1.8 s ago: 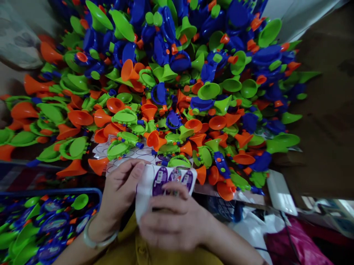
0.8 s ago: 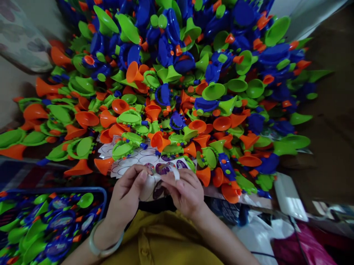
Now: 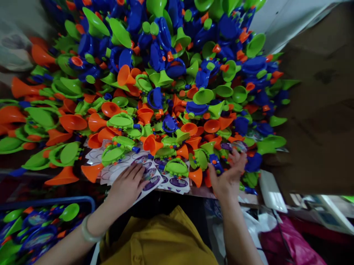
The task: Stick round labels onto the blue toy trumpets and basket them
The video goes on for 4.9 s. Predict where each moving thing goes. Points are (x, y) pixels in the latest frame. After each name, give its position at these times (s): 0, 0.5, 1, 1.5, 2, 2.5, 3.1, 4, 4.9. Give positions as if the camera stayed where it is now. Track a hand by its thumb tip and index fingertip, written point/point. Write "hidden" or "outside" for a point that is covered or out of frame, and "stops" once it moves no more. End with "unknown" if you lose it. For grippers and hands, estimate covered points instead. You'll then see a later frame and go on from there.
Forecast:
white sheet of oval labels: (145, 175) (121, 170) stops
blue toy trumpet with green bell: (216, 164) (218, 160) (157, 176) (154, 171) (156, 169) (156, 169) (151, 170) (161, 162) (152, 166)
purple oval label: hidden (240, 137) (206, 155) (159, 180) (160, 176) (160, 175) (158, 175) hidden hidden
colorful oval picture label: (238, 148) (261, 140) (213, 133) (196, 144) (196, 144) (195, 142) (199, 138) hidden (164, 172)
left hand: (143, 176)/(146, 168) (144, 169)/(147, 166) (155, 171)/(153, 157) (162, 189)/(147, 166) (158, 182)/(148, 165) (157, 179)/(149, 165) (154, 180)/(144, 167) (167, 187)/(155, 158) (159, 183)/(147, 158)
right hand: (207, 162)/(242, 152) (219, 161)/(267, 148) (186, 161)/(222, 136) (163, 173)/(202, 148) (166, 171)/(204, 148) (166, 171)/(203, 148) (169, 163)/(205, 144) unknown

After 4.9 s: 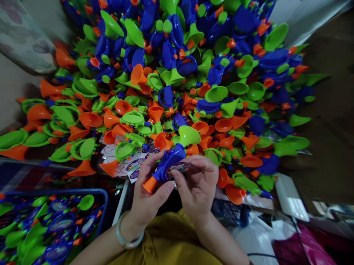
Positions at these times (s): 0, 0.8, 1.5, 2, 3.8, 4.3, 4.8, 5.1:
white sheet of oval labels: (137, 165) (137, 165) (137, 165) (138, 165) (135, 176) (143, 178) (147, 177) (149, 181)
blue toy trumpet with green bell: (169, 163) (166, 166) (150, 178) (48, 248) (37, 263) stops
colorful oval picture label: (177, 169) (172, 173) (156, 179) hidden hidden hidden hidden hidden
purple oval label: hidden hidden hidden hidden hidden (138, 202) (140, 242) (185, 127)
colorful oval picture label: hidden hidden hidden hidden (155, 173) (162, 198) (176, 241) (206, 120)
left hand: (172, 180)/(161, 155) (165, 176)/(156, 158) (143, 183)/(134, 161) (73, 213)/(61, 209) (132, 169)/(127, 162) (138, 172)/(137, 166) (139, 172)/(133, 163) (137, 175)/(143, 165)
right hand: (174, 170)/(190, 164) (178, 167)/(184, 167) (192, 153)/(215, 141) (140, 175)/(131, 166) (160, 182)/(159, 176) (156, 198)/(144, 200) (167, 230)/(164, 224) (195, 144)/(209, 131)

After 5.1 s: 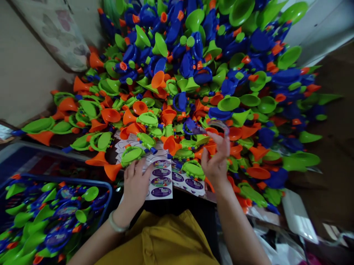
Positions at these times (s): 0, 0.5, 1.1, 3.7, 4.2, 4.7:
white sheet of oval labels: (156, 179) (147, 160) stops
blue toy trumpet with green bell: (190, 127) (190, 127) (173, 181) (196, 155) (166, 167) (165, 167)
purple oval label: (198, 131) (184, 144) (156, 169) (193, 160) hidden hidden
colorful oval picture label: (220, 127) (229, 114) (214, 184) (280, 136) (174, 182) (167, 174)
left hand: (145, 172)/(151, 163) (152, 158)/(157, 153) (172, 182)/(176, 165) (175, 179)/(173, 162) (167, 179)/(157, 152) (168, 184)/(158, 152)
right hand: (205, 148)/(222, 136) (213, 135)/(234, 121) (177, 188)/(185, 169) (204, 157)/(264, 150) (183, 169)/(190, 170) (175, 169)/(185, 166)

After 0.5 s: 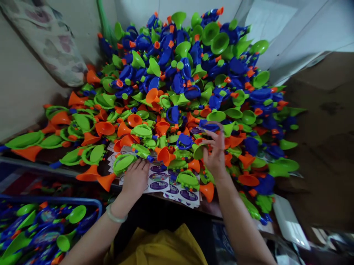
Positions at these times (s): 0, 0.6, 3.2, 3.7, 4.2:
blue toy trumpet with green bell: (185, 141) (168, 192) (188, 165) (161, 178) (159, 178)
purple oval label: (176, 155) (150, 182) (185, 171) hidden hidden
colorful oval picture label: (216, 127) (205, 194) (254, 148) (167, 194) (161, 186)
left hand: (146, 169)/(151, 165) (166, 194)/(170, 176) (169, 191)/(167, 174) (161, 191)/(151, 164) (162, 196)/(152, 164)
right hand: (204, 145)/(220, 133) (171, 200)/(178, 180) (195, 167)/(243, 160) (176, 180)/(182, 181) (169, 181)/(178, 177)

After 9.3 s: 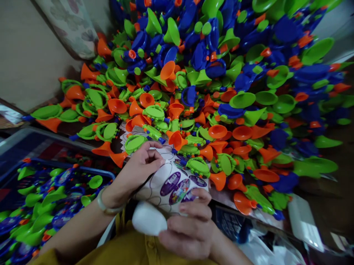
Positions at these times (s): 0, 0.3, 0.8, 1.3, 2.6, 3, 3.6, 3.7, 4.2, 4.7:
white sheet of oval labels: (169, 188) (169, 178) (166, 178) (154, 175) (158, 156) stops
blue toy trumpet with green bell: (285, 183) (285, 183) (285, 183) (285, 183) hidden (173, 155) (176, 162) stops
purple oval label: hidden hidden hidden hidden hidden (206, 195) (197, 176) (197, 175) (194, 174) (198, 174)
colorful oval picture label: (149, 219) (180, 157) (205, 168) (231, 179) hidden (315, 152) (276, 140) (271, 139) (260, 141) (323, 196)
left hand: (168, 161)/(161, 150) (166, 161)/(164, 151) (164, 159)/(165, 153) (164, 157)/(170, 158) unknown
right hand: (162, 219)/(160, 224) (179, 176)/(186, 166) (174, 198)/(166, 194) (223, 192)/(241, 192) unknown

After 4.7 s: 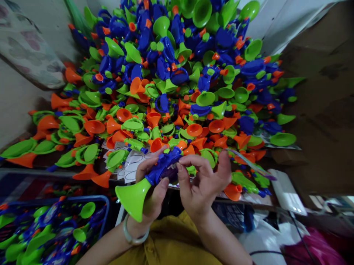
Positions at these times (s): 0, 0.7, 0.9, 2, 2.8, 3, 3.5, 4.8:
blue toy trumpet with green bell: (163, 166) (161, 166) (162, 167) (157, 169) (159, 171) (160, 172) (161, 173) (144, 178)
colorful oval picture label: (252, 165) (216, 118) (209, 120) (181, 158) (163, 178) (163, 178) (165, 179) (147, 179)
left hand: (166, 177)/(155, 162) (165, 176)/(157, 162) (165, 176)/(156, 161) (160, 172)/(155, 155) (161, 184)/(156, 162) (162, 181)/(157, 163) (163, 184)/(157, 164) (140, 180)/(134, 164)
right hand: (180, 165)/(224, 148) (177, 160)/(209, 131) (176, 159)/(206, 130) (156, 211)/(165, 173) (166, 169)/(175, 166) (166, 168)/(175, 166) (169, 167)/(178, 166) (177, 154)/(187, 144)

